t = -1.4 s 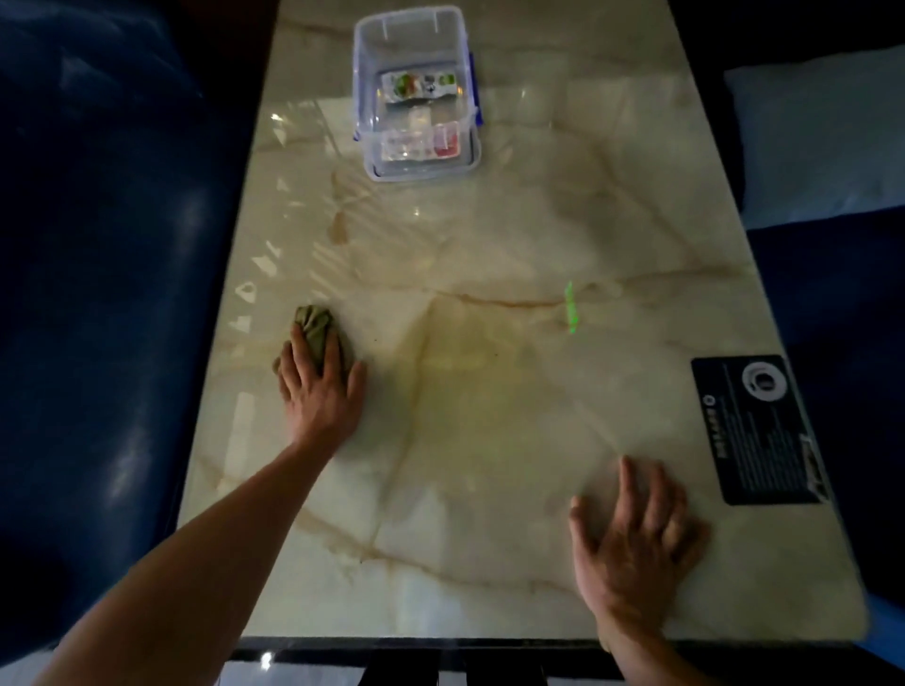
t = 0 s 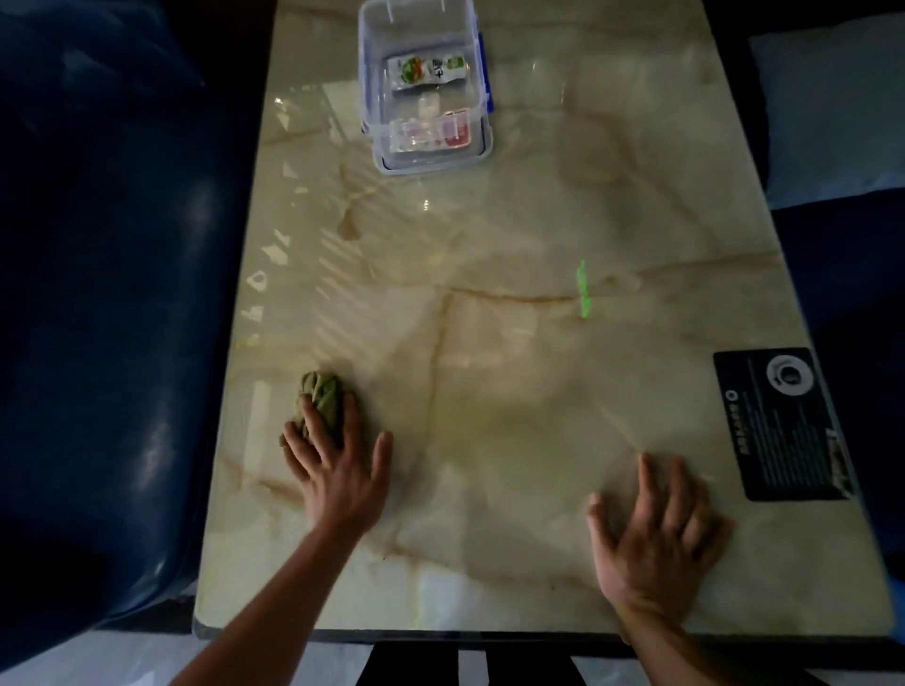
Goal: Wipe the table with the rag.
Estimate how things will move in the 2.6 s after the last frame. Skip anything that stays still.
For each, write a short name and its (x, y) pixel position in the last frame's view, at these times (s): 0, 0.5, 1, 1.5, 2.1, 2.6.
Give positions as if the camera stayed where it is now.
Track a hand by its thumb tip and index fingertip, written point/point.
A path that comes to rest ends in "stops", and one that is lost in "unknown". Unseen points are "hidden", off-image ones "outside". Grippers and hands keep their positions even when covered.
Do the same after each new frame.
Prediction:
crumpled green rag: (320, 403) (600, 391) (551, 440) (294, 476) (413, 493) (619, 549)
left hand: (384, 435)/(346, 396) (650, 465)/(641, 410) (544, 500)/(570, 455) (331, 528)/(311, 472) (515, 533)/(461, 480) (626, 650)/(644, 577)
right hand: (604, 499)/(656, 463) (601, 505)/(659, 467) (605, 497)/(671, 462) (605, 499)/(665, 466) (632, 506)/(661, 469) (682, 510)/(709, 471)

